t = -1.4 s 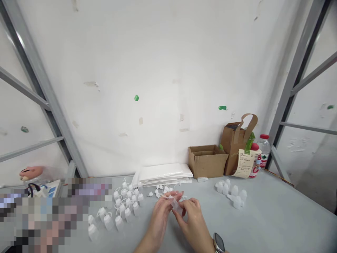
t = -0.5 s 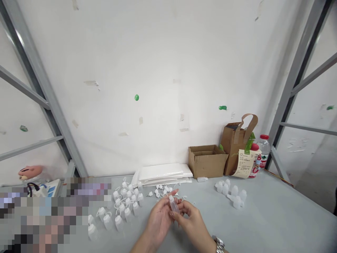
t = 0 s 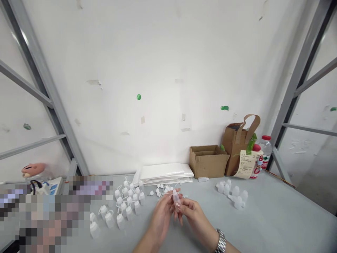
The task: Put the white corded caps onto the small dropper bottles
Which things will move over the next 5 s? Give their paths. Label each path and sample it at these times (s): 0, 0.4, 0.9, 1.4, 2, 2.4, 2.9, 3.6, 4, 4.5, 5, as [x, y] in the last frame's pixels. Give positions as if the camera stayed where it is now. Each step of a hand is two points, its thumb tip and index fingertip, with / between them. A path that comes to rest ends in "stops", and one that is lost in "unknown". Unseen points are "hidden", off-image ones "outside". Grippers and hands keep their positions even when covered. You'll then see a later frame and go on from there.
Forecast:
thin white cap cord with loops: [173, 188] [174, 189] [169, 188] [169, 186] [170, 190] [170, 190] [169, 191] [178, 186] [178, 187] [177, 186] [172, 202]
left hand: [172, 192]/[177, 191] [175, 193]/[179, 195] [173, 194]/[179, 189] [171, 195]/[179, 191] [171, 197]/[178, 193] [172, 196]/[177, 194] [173, 198]/[178, 192] [170, 189]/[179, 187] [173, 195]/[176, 189] [174, 193]/[177, 190] [178, 199]/[182, 190]
right hand: [176, 203]/[177, 214] [175, 205]/[176, 211] [176, 204]/[176, 205] [174, 204]/[176, 209] [173, 205]/[175, 211] [176, 206]/[177, 215] [179, 208]/[175, 215] [175, 206]/[180, 206] [174, 205]/[181, 206] [174, 204]/[170, 202] [175, 205]/[180, 209]

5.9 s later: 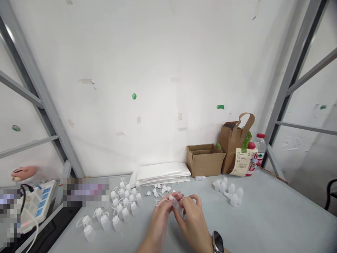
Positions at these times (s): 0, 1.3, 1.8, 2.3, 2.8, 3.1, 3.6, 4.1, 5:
thin white cap cord with loops: [162, 201] [167, 195] [164, 201] [160, 195] [158, 192] [161, 192] [164, 193] [166, 208] [156, 199]
left hand: [173, 199]/[178, 194] [173, 201]/[178, 189] [172, 195]/[175, 190] [165, 189]/[169, 187] [161, 186]/[165, 184] [165, 189]/[168, 186] [167, 190]/[172, 190] [168, 196]/[174, 191] [165, 189]/[166, 189]
right hand: [175, 207]/[176, 210] [171, 206]/[176, 208] [171, 209]/[174, 211] [170, 207]/[173, 216] [170, 208]/[170, 213] [170, 210]/[169, 215] [172, 202]/[171, 205] [171, 204]/[169, 210] [171, 204]/[173, 212]

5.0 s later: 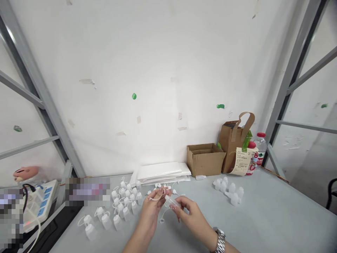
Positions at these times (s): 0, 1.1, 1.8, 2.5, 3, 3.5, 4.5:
thin white cap cord with loops: [157, 198] [165, 190] [167, 185] [167, 188] [166, 189] [166, 190] [168, 187]
left hand: [165, 188]/[167, 189] [170, 191]/[173, 188] [169, 193]/[176, 189] [169, 196]/[176, 190] [170, 197]/[177, 191] [170, 195]/[175, 186] [169, 196]/[176, 187]
right hand: [171, 203]/[174, 211] [171, 202]/[170, 205] [172, 202]/[169, 209] [171, 206]/[174, 211] [174, 207]/[175, 214] [177, 205]/[176, 210] [174, 204]/[177, 211]

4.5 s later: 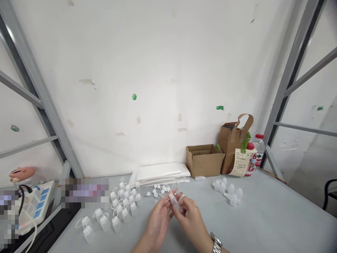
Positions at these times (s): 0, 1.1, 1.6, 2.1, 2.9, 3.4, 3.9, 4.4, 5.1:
thin white cap cord with loops: [168, 188] [167, 193] [165, 194] [166, 189] [167, 192] [165, 195] [166, 194] [164, 194] [168, 191]

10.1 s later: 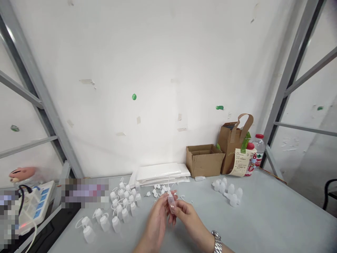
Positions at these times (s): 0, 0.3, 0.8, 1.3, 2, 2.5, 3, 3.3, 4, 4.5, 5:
small translucent dropper bottle: [171, 201] [171, 204] [171, 203] [170, 204] [171, 201] [172, 200] [186, 186] [185, 187] [180, 193] [176, 198] [176, 201]
thin white cap cord with loops: [168, 188] [167, 190] [169, 189] [168, 190] [168, 187] [168, 186] [180, 181] [178, 181] [172, 186] [171, 189] [168, 193]
small white cap: [156, 195] [156, 195] [156, 195] [156, 195] [156, 195] [156, 195] [155, 192] [155, 190] [166, 191] [169, 194] [168, 195]
left hand: [169, 195]/[174, 191] [170, 197]/[174, 193] [167, 197]/[175, 192] [167, 198]/[174, 194] [167, 195]/[174, 191] [169, 197]/[175, 191] [154, 201]/[158, 192] [153, 199]/[157, 193] [167, 191]/[167, 191] [171, 193]/[169, 190] [169, 194]/[171, 192]
right hand: [171, 204]/[171, 214] [169, 205]/[169, 212] [170, 205]/[171, 214] [169, 208]/[170, 217] [171, 205]/[171, 215] [172, 204]/[171, 212] [185, 185]/[181, 192] [184, 186]/[181, 194] [177, 196]/[179, 194] [177, 201]/[177, 201] [174, 202]/[177, 204]

